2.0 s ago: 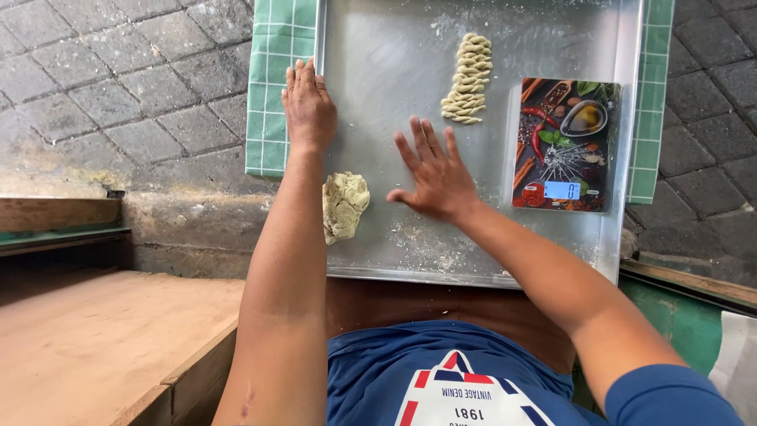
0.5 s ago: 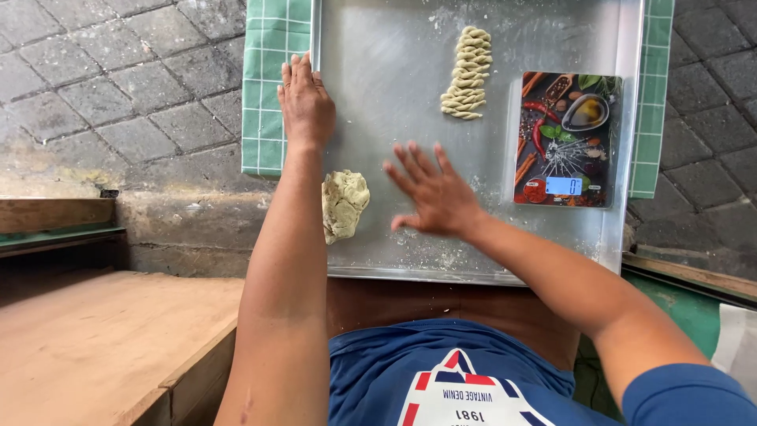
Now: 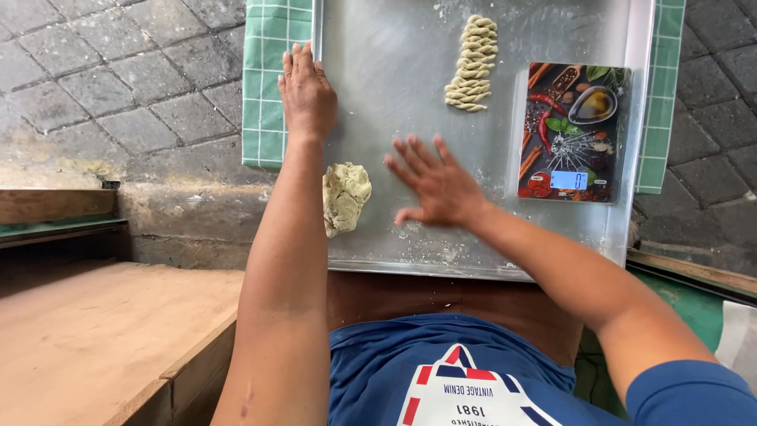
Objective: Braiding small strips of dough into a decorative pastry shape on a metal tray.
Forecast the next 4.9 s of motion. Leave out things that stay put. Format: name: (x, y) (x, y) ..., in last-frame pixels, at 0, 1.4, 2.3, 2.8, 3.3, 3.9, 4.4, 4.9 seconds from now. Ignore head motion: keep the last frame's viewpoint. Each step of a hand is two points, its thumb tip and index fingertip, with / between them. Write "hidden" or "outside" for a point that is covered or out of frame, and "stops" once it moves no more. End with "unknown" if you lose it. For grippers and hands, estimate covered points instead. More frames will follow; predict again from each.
right hand: (395, 222)/(387, 155) (392, 230)/(383, 163) (393, 236)/(375, 181) (391, 220)/(368, 177) (435, 190)/(437, 165) (408, 187)/(408, 138) (425, 225)/(432, 165) (399, 191)/(397, 135)

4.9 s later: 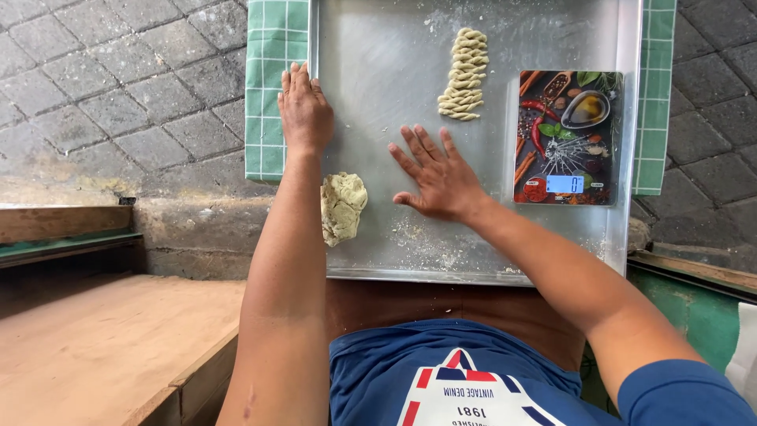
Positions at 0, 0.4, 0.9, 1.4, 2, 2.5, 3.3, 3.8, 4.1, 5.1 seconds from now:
left hand: (312, 82)/(305, 63) (311, 80)/(303, 63) (312, 81)/(304, 64) (313, 83)/(305, 66) (313, 83)/(306, 65) (313, 82)/(305, 65) (313, 81)/(306, 65) (330, 89)/(315, 54) (436, 233)/(438, 188) (450, 246)/(444, 205)
right hand: (395, 200)/(391, 146) (383, 185)/(380, 124) (387, 181)/(382, 116) (388, 190)/(384, 125) (392, 206)/(392, 138) (387, 191)/(386, 129) (407, 237)/(401, 174) (458, 169)/(451, 143) (457, 221)/(442, 189) (457, 229)/(449, 198)

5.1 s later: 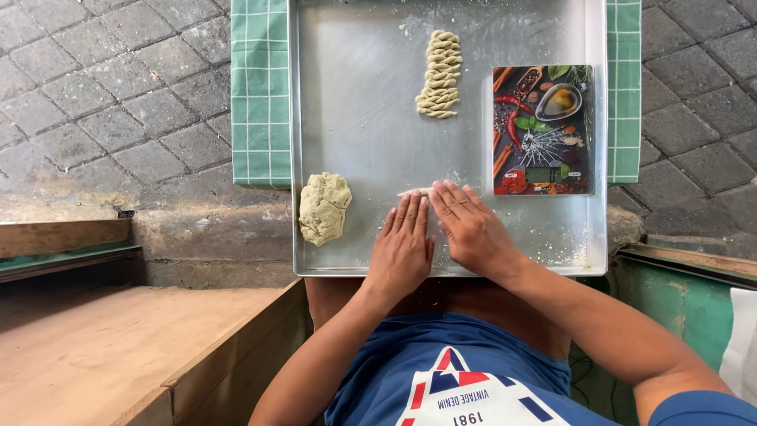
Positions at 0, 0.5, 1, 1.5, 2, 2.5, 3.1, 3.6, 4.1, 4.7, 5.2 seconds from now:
thin dough strip: (422, 191) hidden hidden hidden hidden (422, 168) (427, 162) (423, 171) (420, 165) (419, 169) (420, 171)
left hand: (432, 241)/(425, 201) (422, 204)/(419, 169) (414, 208)/(419, 169) (406, 191)/(407, 148) (408, 178)/(407, 137) (418, 210)/(418, 171) (424, 199)/(422, 161) (423, 215)/(415, 178) (414, 202)/(407, 166) stops
right hand: (438, 224)/(429, 194) (425, 200)/(425, 164) (433, 205)/(420, 172) (419, 182)/(416, 148) (415, 169)/(412, 133) (430, 203)/(428, 168) (428, 200)/(428, 170) (432, 205)/(431, 172) (431, 204)/(432, 170) (419, 202)/(424, 165) (419, 203)/(427, 163)

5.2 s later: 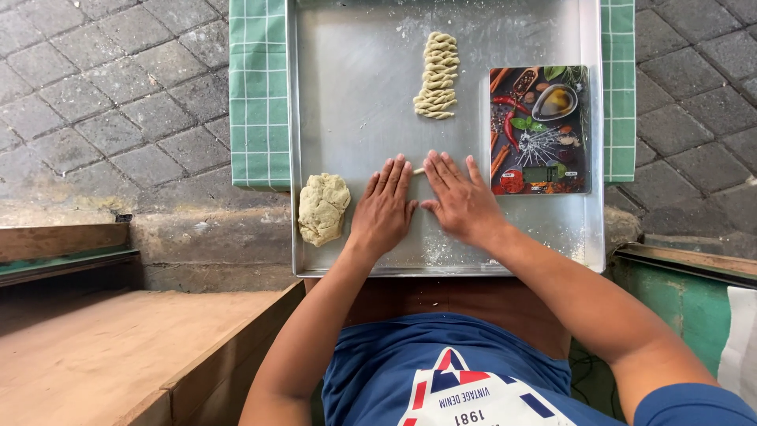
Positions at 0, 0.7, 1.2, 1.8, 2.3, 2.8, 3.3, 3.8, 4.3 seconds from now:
left hand: (416, 204)/(408, 166) (416, 214)/(408, 177) (415, 197)/(406, 162) (410, 179)/(406, 143) (420, 206)/(406, 170) (411, 210)/(407, 174) (407, 187)/(406, 149) (409, 191)/(403, 154) (406, 185)/(402, 147)
right hand: (417, 204)/(425, 164) (421, 213)/(422, 174) (417, 197)/(418, 158) (416, 177)/(413, 143) (431, 206)/(431, 171) (416, 209)/(414, 174) (412, 185)/(413, 149) (417, 187)/(419, 152) (414, 180)/(410, 146)

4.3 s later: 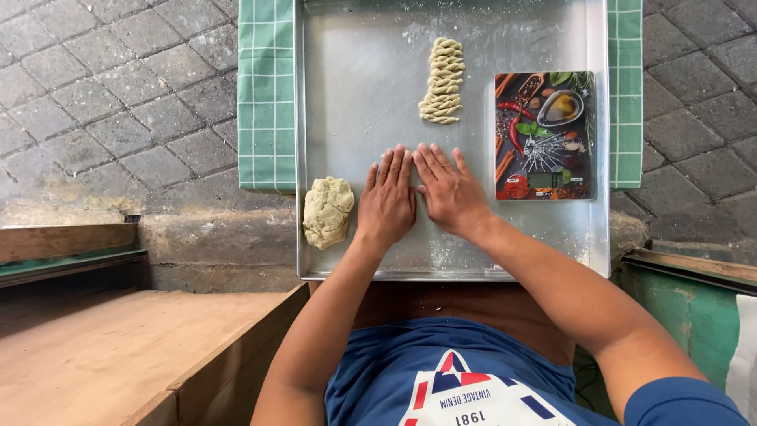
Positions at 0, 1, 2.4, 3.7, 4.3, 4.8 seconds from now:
left hand: (411, 192)/(408, 155) (412, 196)/(404, 160) (422, 205)/(420, 168) (418, 206)/(413, 171) (418, 197)/(414, 161) (414, 194)/(410, 158)
right hand: (418, 187)/(415, 154) (416, 193)/(414, 158) (435, 204)/(421, 175) (427, 203)/(432, 166) (423, 194)/(421, 160) (424, 192)/(428, 155)

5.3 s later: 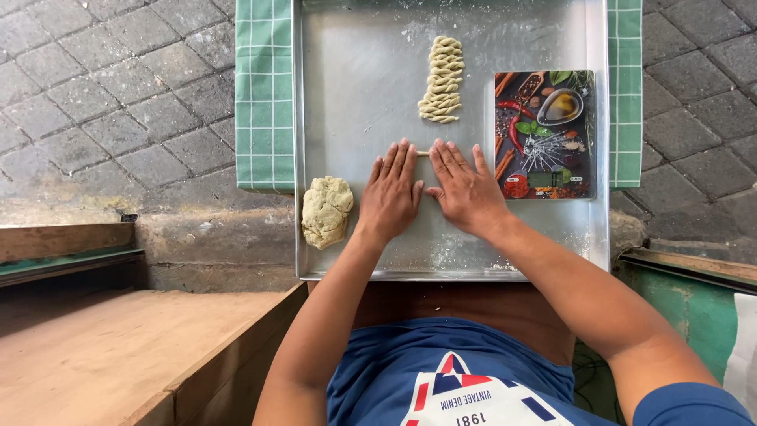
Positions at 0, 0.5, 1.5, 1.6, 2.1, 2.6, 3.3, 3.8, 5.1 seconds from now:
thin dough strip: (422, 154) (420, 160) (415, 172) (418, 170) (421, 170) (424, 169) (422, 179) (412, 186) (414, 186)
left hand: (421, 185)/(413, 149) (410, 186)/(410, 149) (415, 200)/(403, 166) (414, 199)/(402, 163) (418, 187)/(414, 152) (423, 191)/(414, 157) (418, 221)/(400, 185) (411, 223)/(399, 187) (411, 223)/(396, 188)
right hand: (423, 192)/(432, 152) (414, 179)/(415, 143) (414, 195)/(417, 157) (419, 186)/(425, 147) (421, 181)/(422, 148) (426, 188)/(430, 152) (440, 209)/(443, 174) (415, 214)/(415, 183) (421, 213)/(424, 179)

